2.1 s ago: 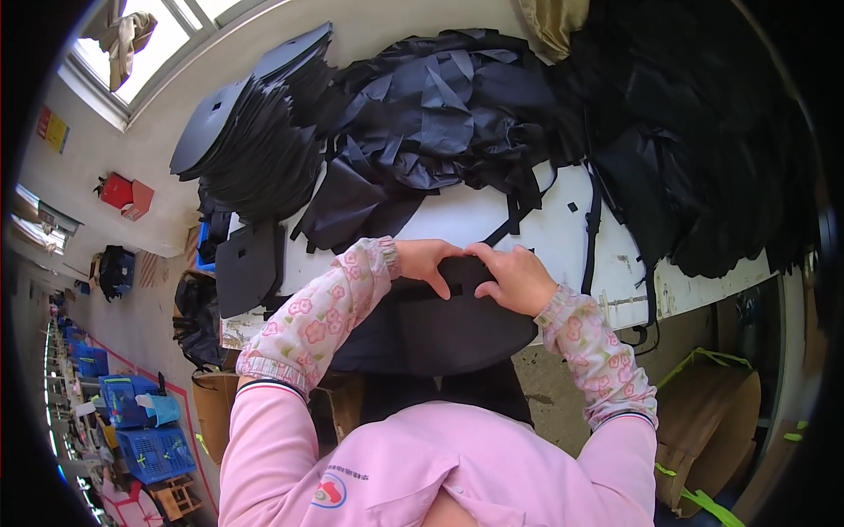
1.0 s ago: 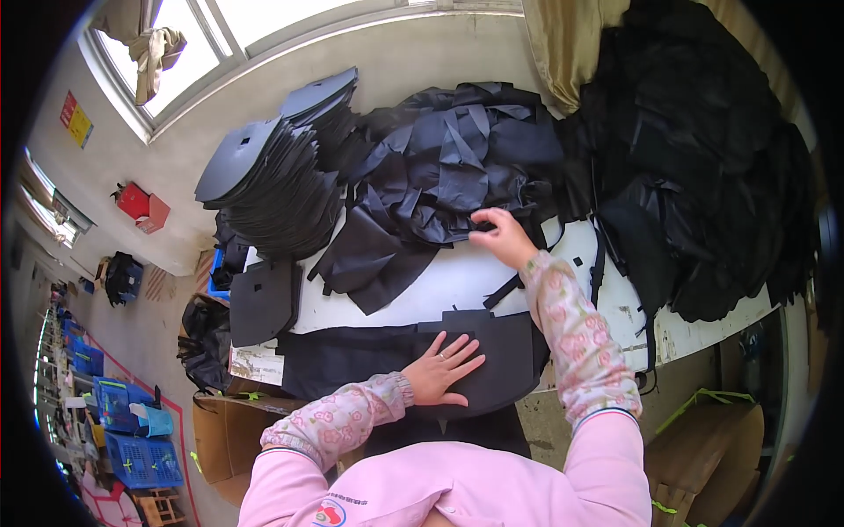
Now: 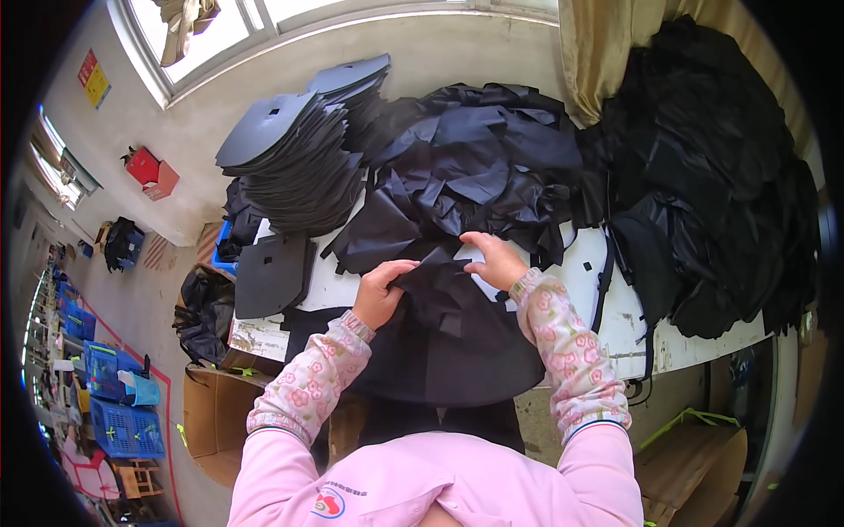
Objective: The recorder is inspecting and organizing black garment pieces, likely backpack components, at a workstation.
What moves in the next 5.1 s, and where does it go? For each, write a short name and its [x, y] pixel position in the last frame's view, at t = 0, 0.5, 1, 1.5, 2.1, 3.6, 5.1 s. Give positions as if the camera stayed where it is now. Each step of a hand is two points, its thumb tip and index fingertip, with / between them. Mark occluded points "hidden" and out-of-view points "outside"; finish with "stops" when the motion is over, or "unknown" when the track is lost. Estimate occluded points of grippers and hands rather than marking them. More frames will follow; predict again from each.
black fabric piece with strap: [442, 306] [395, 310] [368, 321] [337, 279] [324, 296] [407, 355] [388, 359]
dark gray slotted foam panel: [272, 277] [272, 277] [272, 277] [272, 277] [272, 277] [272, 277] [354, 263]
left hand: [403, 285]/[415, 270] [344, 304]/[344, 304] [367, 304]/[363, 283] [333, 254]/[328, 248] [292, 264]/[292, 249] [288, 312]/[286, 313] [316, 312]/[320, 284]
right hand: [470, 256]/[463, 240] [464, 276]/[466, 272] [404, 284]/[392, 272] [353, 190]/[364, 182] [451, 281]/[474, 264] [482, 383]/[472, 336] [394, 285]/[398, 277]

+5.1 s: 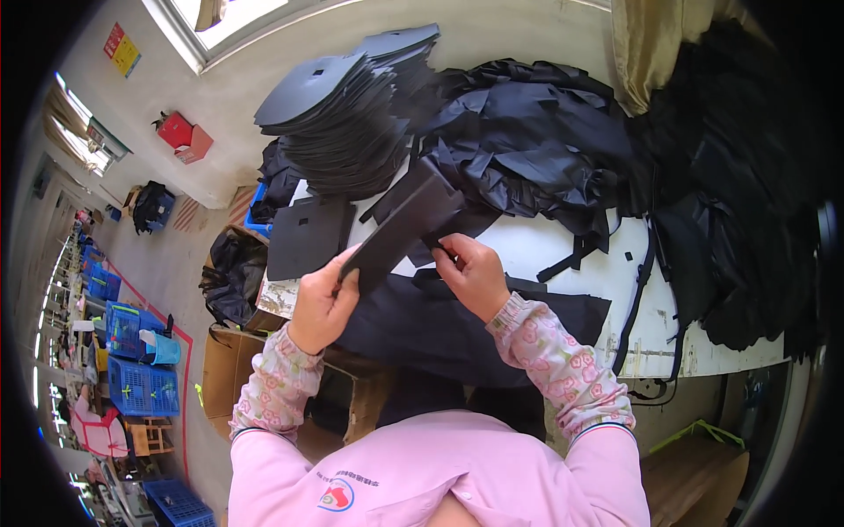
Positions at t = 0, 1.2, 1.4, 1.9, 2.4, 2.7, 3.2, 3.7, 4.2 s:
black fabric piece with strap: [429, 329] [546, 362] [578, 357] [425, 322] [432, 321] stops
dark gray slotted foam panel: [400, 227] [462, 330] [476, 314] [526, 333] [518, 335] [518, 339] [518, 336] stops
black fabric piece with strap: hidden hidden hidden hidden hidden hidden [559, 194] [554, 193] [522, 203]
left hand: [356, 275]/[362, 246] [451, 292]/[451, 279] [456, 285]/[457, 278] [254, 259]/[253, 265] [505, 300]/[516, 278] [504, 313]/[522, 295] [515, 306]/[538, 266] [500, 368]/[524, 324] [500, 184]/[496, 156]
right hand: [438, 253]/[442, 246] [476, 286]/[452, 299] [483, 286]/[464, 298] [546, 301]/[538, 279] [536, 320]/[532, 276] [537, 319]/[532, 282] [539, 313]/[536, 280] [574, 198]/[586, 186] [510, 187]/[517, 160]

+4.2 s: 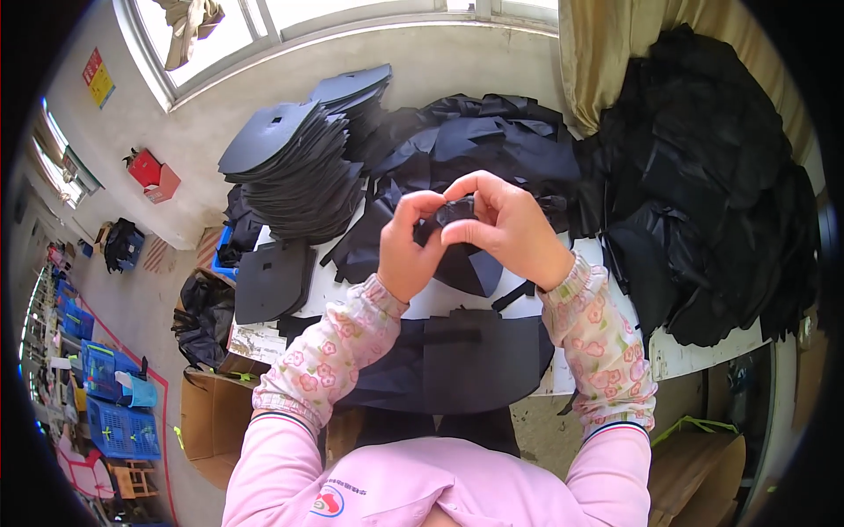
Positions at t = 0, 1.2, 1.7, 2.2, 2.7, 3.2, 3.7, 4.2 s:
black fabric piece with strap: [462, 244] [364, 405] [411, 370] [393, 362] [381, 363] [383, 384] [379, 365] [387, 363]
dark gray slotted foam panel: [272, 281] [272, 281] [272, 281] [272, 281] [272, 281] [272, 281] [272, 279] [281, 264]
left hand: [444, 226]/[439, 199] [257, 342]/[266, 327] [310, 348]/[295, 348] [305, 337]/[298, 325] [304, 321]/[304, 309] [405, 353]/[412, 308] [299, 307]/[289, 285] [264, 290]/[264, 267]
right hand: [451, 230]/[456, 202] [491, 476]/[491, 464] [517, 336]/[526, 321] [474, 392]/[463, 346] [489, 391]/[476, 346] [405, 349]/[394, 333] [424, 341]/[420, 341] [417, 317]/[421, 320]

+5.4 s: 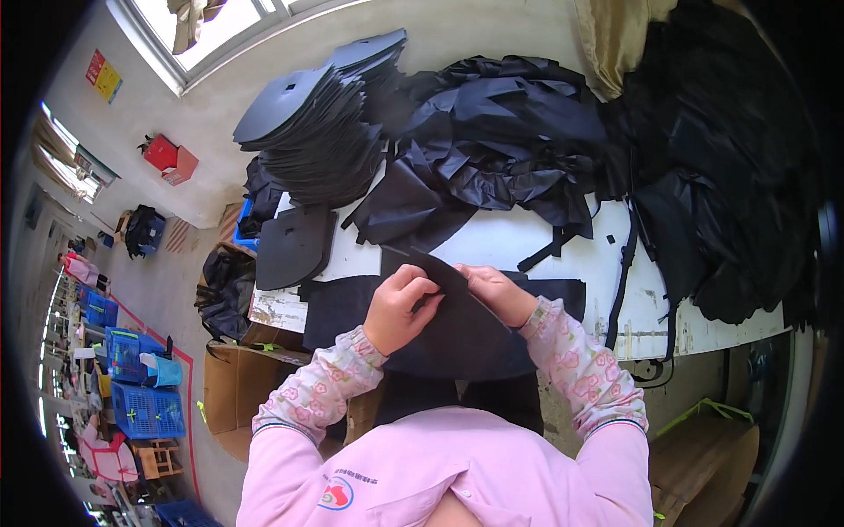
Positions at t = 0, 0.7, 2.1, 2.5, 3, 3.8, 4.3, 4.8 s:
black fabric piece with strap: [429, 349] [390, 324] [389, 309] [389, 309] [389, 309] [389, 309] [389, 309] hidden
dark gray slotted foam panel: [451, 310] [503, 322] [512, 323] [505, 325] [495, 328] stops
black fabric piece with strap: hidden hidden [528, 189] [539, 182] [489, 175] [378, 366] [425, 343] [404, 323]
left hand: [442, 305]/[435, 290] [242, 278]/[241, 281] [488, 361]/[508, 314] unknown
right hand: [458, 276]/[447, 290] [523, 296]/[522, 269] [544, 242]/[555, 214] [574, 180]/[588, 179] [502, 152]/[508, 142] [555, 420]/[553, 403] [538, 301]/[553, 292] [502, 359]/[487, 314]

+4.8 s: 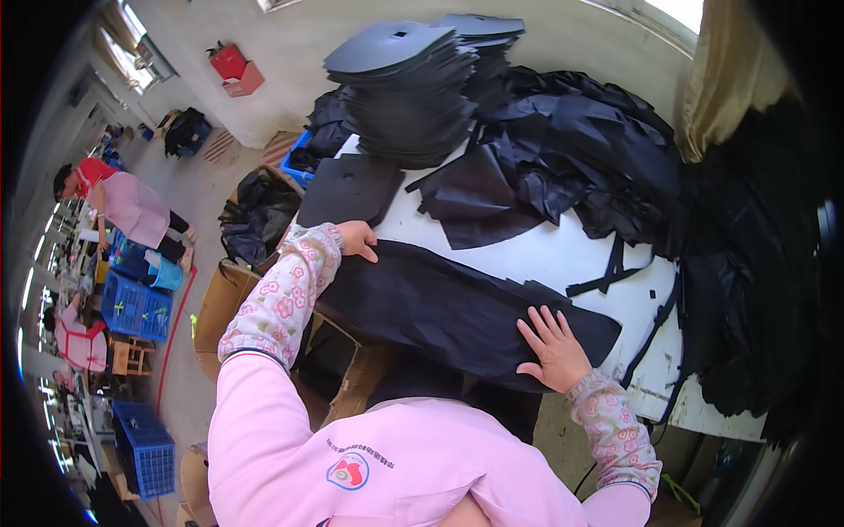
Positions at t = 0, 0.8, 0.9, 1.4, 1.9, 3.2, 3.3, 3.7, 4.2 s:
black fabric piece with strap: [451, 314] [284, 422] [284, 422] [366, 335] [420, 325] [605, 396] [608, 386] [425, 304] [466, 327]
dark gray slotted foam panel: [347, 191] [347, 191] [347, 191] [338, 192] [330, 190] [515, 321] [498, 318] [532, 339] [534, 346]
left hand: [375, 263]/[372, 248] [456, 265]/[467, 237] [492, 292]/[508, 253] [379, 228]/[363, 192] [343, 201]/[346, 182] [484, 288]/[487, 280] [440, 256]/[441, 248] [277, 217]/[275, 220] [530, 313]/[548, 293]
right hand: [520, 374]/[522, 326] [535, 346]/[528, 300] [530, 329]/[530, 276] [521, 304]/[509, 299] [501, 300]/[502, 299] [525, 315]/[509, 297] [532, 308]/[526, 289] [559, 320]/[568, 296] [552, 330]/[568, 300]

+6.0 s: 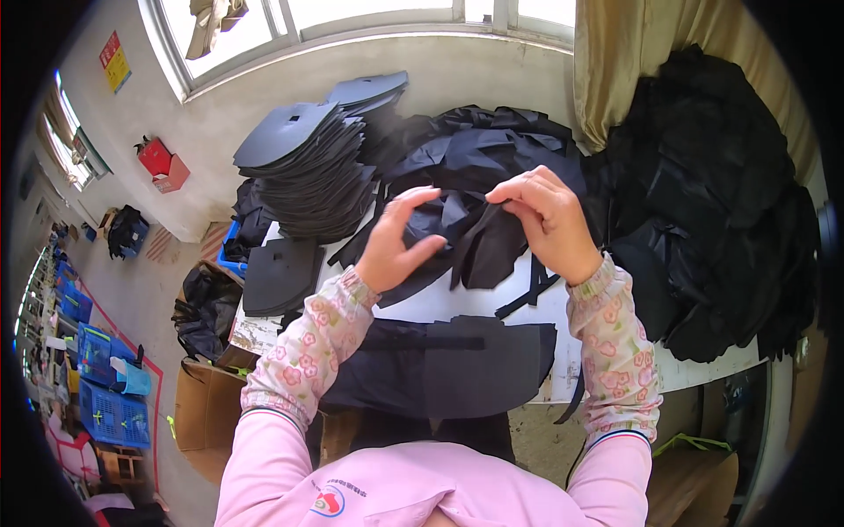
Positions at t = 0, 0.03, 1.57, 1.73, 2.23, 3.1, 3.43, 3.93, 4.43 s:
black fabric piece with strap: [475, 244] [478, 248] [353, 372] [370, 408] [415, 371] [391, 364] [404, 374] [388, 362] [377, 359]
left hand: [436, 237]/[433, 197] [446, 247]/[447, 201] [262, 339]/[267, 326] [260, 379]/[265, 371] [338, 340]/[333, 330] [301, 315]/[301, 308] [394, 346]/[395, 325] [329, 288]/[305, 274] [321, 288]/[307, 278]
right hand: [517, 197]/[506, 191] [514, 204]/[500, 196] [516, 440]/[496, 436] [533, 441]/[516, 437] [531, 339]/[525, 333] [480, 395]/[467, 351] [408, 344]/[400, 324] [422, 340]/[425, 342] [425, 336]/[426, 335]

